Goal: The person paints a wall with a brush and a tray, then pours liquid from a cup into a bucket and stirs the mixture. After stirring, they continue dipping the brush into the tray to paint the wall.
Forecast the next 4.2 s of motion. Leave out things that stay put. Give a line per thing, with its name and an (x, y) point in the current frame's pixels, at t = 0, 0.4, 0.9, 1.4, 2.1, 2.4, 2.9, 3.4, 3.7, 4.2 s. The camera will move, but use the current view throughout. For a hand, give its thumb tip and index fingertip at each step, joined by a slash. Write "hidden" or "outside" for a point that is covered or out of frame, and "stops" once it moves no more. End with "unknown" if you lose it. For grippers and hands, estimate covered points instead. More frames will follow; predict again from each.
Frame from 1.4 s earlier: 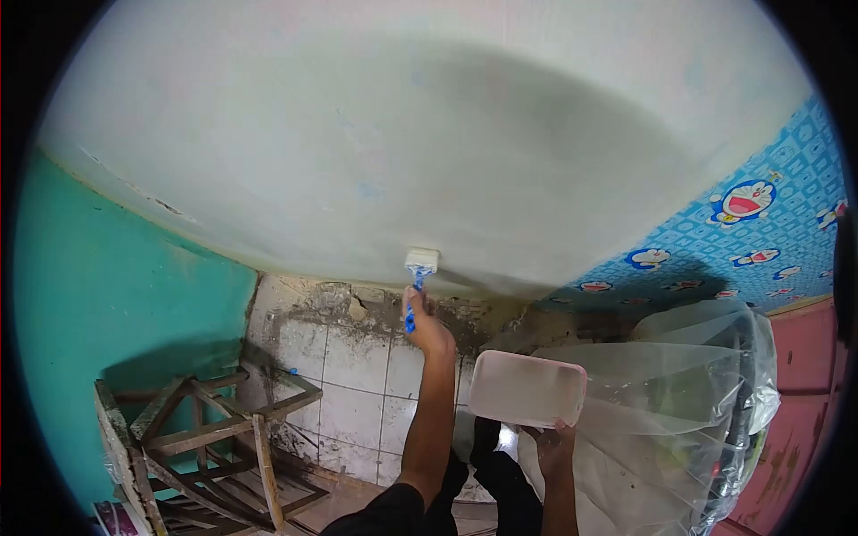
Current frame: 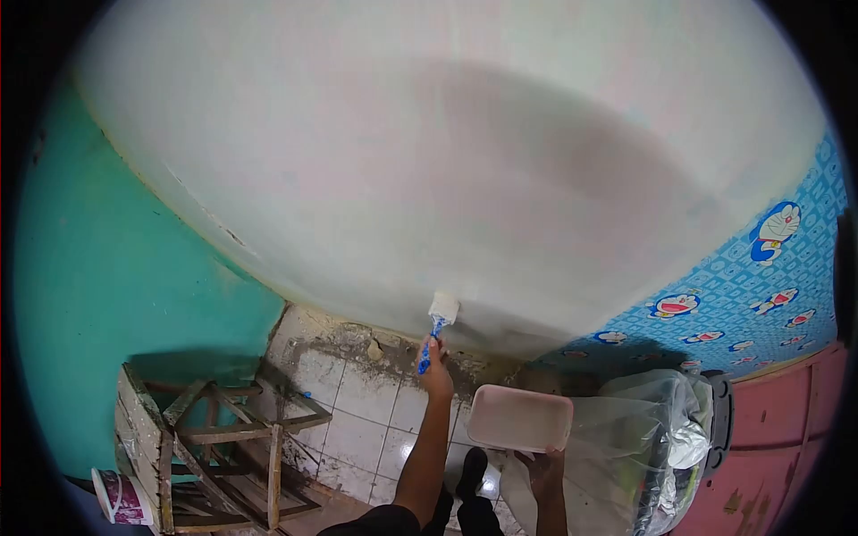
blue-handled paintbrush: (437, 326) (421, 314) (392, 269) (371, 259) (397, 282) (325, 121) (430, 324) outside (395, 241) (368, 251)
pink plastic paint tray: (519, 419) (524, 420) (516, 417) (517, 418) (507, 432) (516, 435) (530, 436) (544, 433) (541, 432) (531, 427)
left hand: (432, 341)/(431, 334) (413, 319)/(416, 317) (379, 297)/(379, 287) (354, 267)/(361, 261) (387, 287)/(393, 285) (294, 156)/(315, 146) (421, 323)/(424, 317) outside (381, 270)/(388, 249) (345, 250)/(363, 248)
right hand: (550, 447)/(548, 425) (552, 449)/(556, 426) (551, 445)/(552, 420) (554, 446)/(554, 421) (543, 458)/(544, 431) (551, 465)/(556, 434) (568, 465)/(569, 434) (580, 466)/(584, 432) (576, 462)/(580, 429) (570, 455)/(572, 424)

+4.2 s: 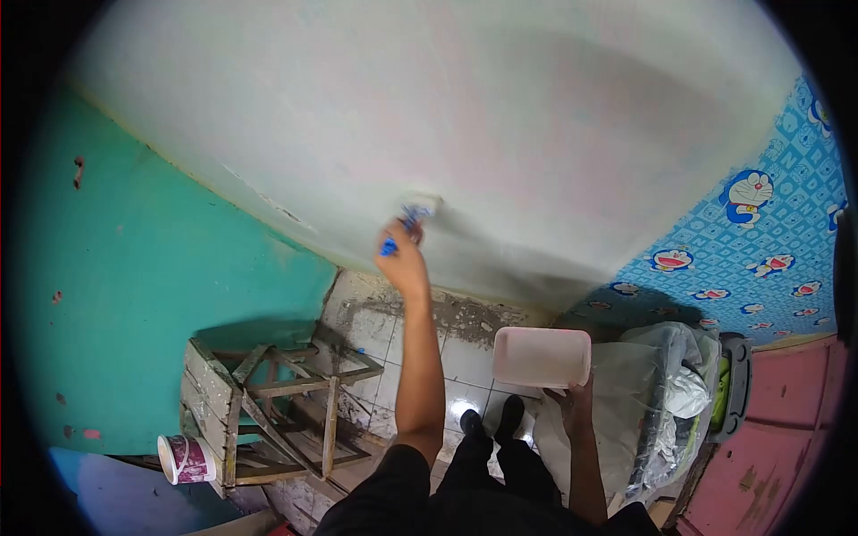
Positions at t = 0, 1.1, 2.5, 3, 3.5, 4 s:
blue-handled paintbrush: (409, 220) (425, 250) (413, 249) (461, 292) (447, 282) (450, 278)
pink plastic paint tray: (542, 358) (526, 355) (522, 373) (522, 377) (522, 373) (512, 374)
left hand: (392, 221)/(405, 218) (410, 255)/(417, 252) (406, 268)/(406, 260) (456, 300)/(455, 298) (440, 284)/(443, 283) (444, 291)/(443, 286)
right hand: (571, 382)/(578, 358) (554, 375)/(558, 355) (554, 377)/(550, 366) (547, 383)/(545, 373) (543, 378)/(544, 369) (534, 379)/(536, 370)

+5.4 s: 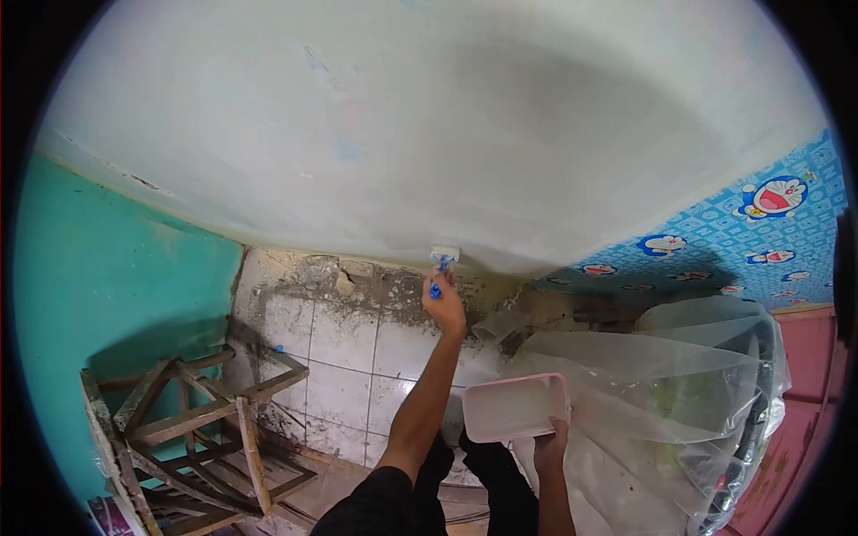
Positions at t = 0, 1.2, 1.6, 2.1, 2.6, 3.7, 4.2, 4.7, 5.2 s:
blue-handled paintbrush: (442, 265) (436, 248) (440, 272) (442, 271) (460, 246) (406, 387) outside hidden hidden
pink plastic paint tray: (516, 407) (510, 424) (509, 417) (513, 415) (520, 416) (515, 434) (411, 460) (239, 389) (169, 392)
left hand: (435, 272)/(440, 266) (427, 286)/(433, 270) (438, 292)/(440, 284) (434, 276)/(440, 272) (456, 282)/(459, 268) (379, 414)/(388, 397) (151, 535)/(180, 525) unknown
right hand: (553, 420)/(554, 400) (549, 438)/(555, 413) (546, 430)/(553, 408) (549, 427)/(554, 407) (557, 430)/(559, 409) (577, 445)/(577, 408) (533, 491)/(527, 421) (317, 455)/(327, 377) (206, 434)/(231, 362)

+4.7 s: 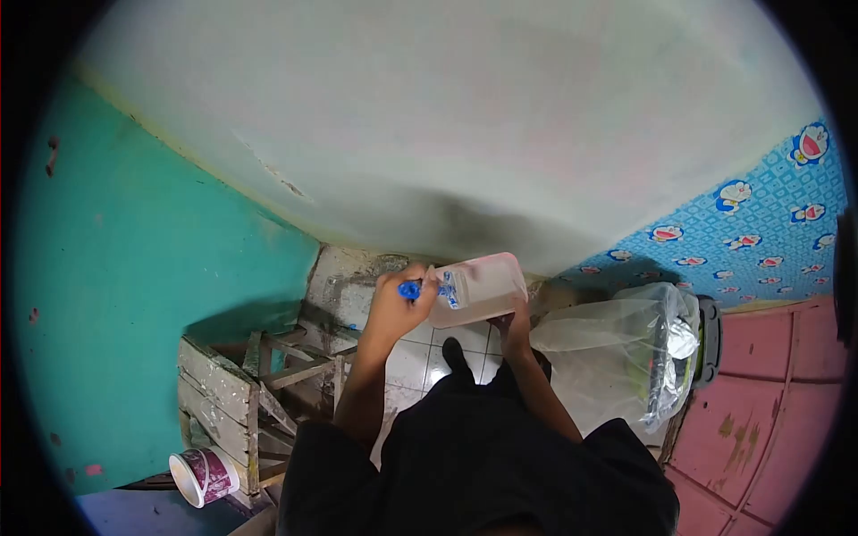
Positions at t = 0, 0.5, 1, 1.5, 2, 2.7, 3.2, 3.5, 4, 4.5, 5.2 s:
blue-handled paintbrush: (441, 288) (448, 271) (452, 267) (445, 266) (415, 270) (434, 290) (428, 247) (436, 219) (440, 243) (413, 145) (438, 198)
pink plastic paint tray: (479, 289) (466, 287) (469, 278) (470, 277) (471, 268) (492, 264) (502, 267) (517, 282) (517, 290) (507, 285) (518, 294)
left hand: (435, 275)/(424, 289) (453, 259)/(440, 264) (454, 256)/(444, 258) (446, 252)/(435, 258) (388, 255)/(398, 269) (412, 317)/(421, 304) (421, 262)/(427, 267) (432, 231)/(436, 233) (439, 248)/(442, 258) (411, 168)/(425, 172) (432, 207)/(442, 218)
right hand: (517, 295)/(507, 284) (504, 285)/(494, 275) (507, 277)/(498, 270) (510, 278)/(499, 268) (516, 274)/(505, 265) (535, 273)/(527, 265) (538, 278)/(534, 272) (549, 294)/(544, 287) (545, 301)/(546, 294) (539, 296)/(539, 290) (548, 308)/(551, 301)

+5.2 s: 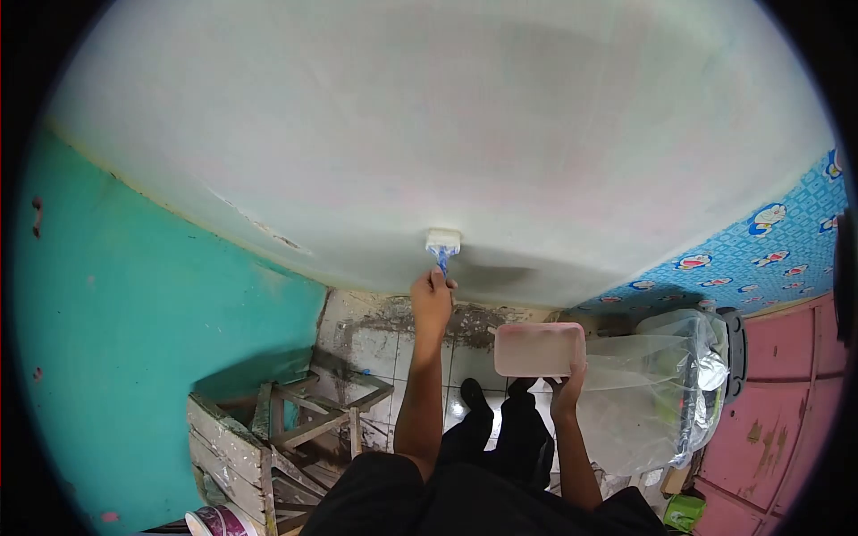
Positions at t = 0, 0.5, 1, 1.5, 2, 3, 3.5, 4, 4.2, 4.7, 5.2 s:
blue-handled paintbrush: (442, 256) (460, 258) (415, 220) (461, 284) (380, 184) (365, 210) (430, 282) (371, 215) (408, 245) (408, 247) (385, 204)
pink plastic paint tray: (539, 350) (534, 347) (545, 351) (531, 347) (530, 354) (519, 350) (519, 354) (513, 354) (510, 356) (518, 357) (509, 355)
left hand: (436, 268)/(449, 278) (458, 277)/(467, 280) (404, 245)/(426, 248) (456, 294)/(461, 305) (378, 219)/(402, 222) (359, 239)/(381, 237) (427, 292)/(432, 302) (367, 244)/(387, 251) (405, 264)/(417, 270) (399, 257)/(415, 271) (378, 233)/(396, 231)
right hand: (572, 363)/(574, 352) (568, 359)/(570, 347) (582, 364)/(576, 355) (567, 360)/(567, 350) (570, 365)/(566, 353) (557, 359)/(555, 349) (558, 364)/(560, 351) (553, 362)/(552, 351) (548, 364)/(549, 351) (556, 367)/(557, 354) (550, 361)/(548, 347)

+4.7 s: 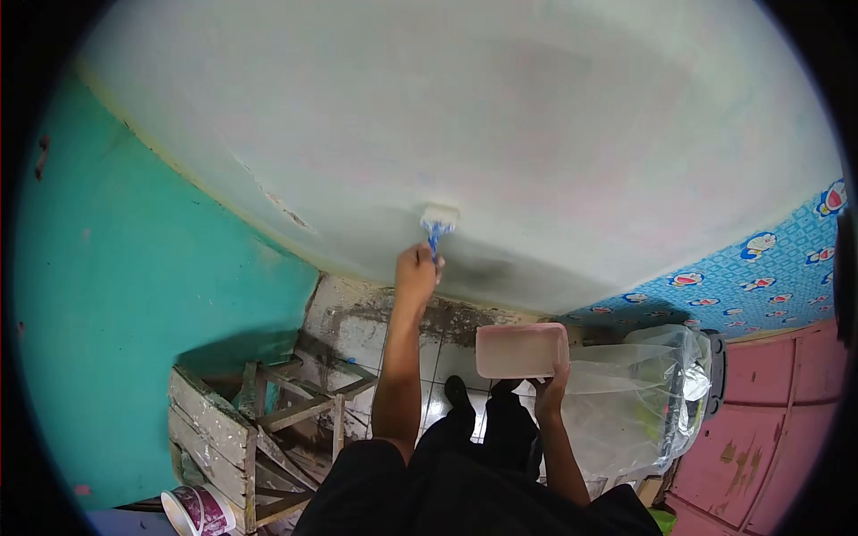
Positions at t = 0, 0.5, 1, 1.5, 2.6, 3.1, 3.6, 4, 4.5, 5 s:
blue-handled paintbrush: (436, 232) (429, 186) (450, 249) (455, 150) (440, 114) (438, 288) (410, 237) (435, 284) (388, 211) (429, 283)
pink plastic paint tray: (521, 351) (516, 347) (527, 346) (534, 354) (535, 359) (527, 360) (502, 363) (500, 362) (500, 361) (504, 366)
left hand: (427, 241)/(440, 256) (420, 212)/(434, 213) (442, 260)/(452, 275) (447, 185)/(459, 196) (424, 153)/(441, 158) (433, 294)/(432, 304) (405, 259)/(417, 266) (431, 293)/(432, 298) (382, 236)/(397, 238) (423, 293)/(425, 301)
right hand: (558, 362)/(558, 351) (555, 355)/(551, 343) (566, 358)/(563, 347) (570, 367)/(565, 353) (572, 369)/(568, 357) (560, 367)/(559, 357) (535, 368)/(533, 358) (532, 368)/(531, 358) (533, 369)/(532, 357) (537, 378)/(538, 366)

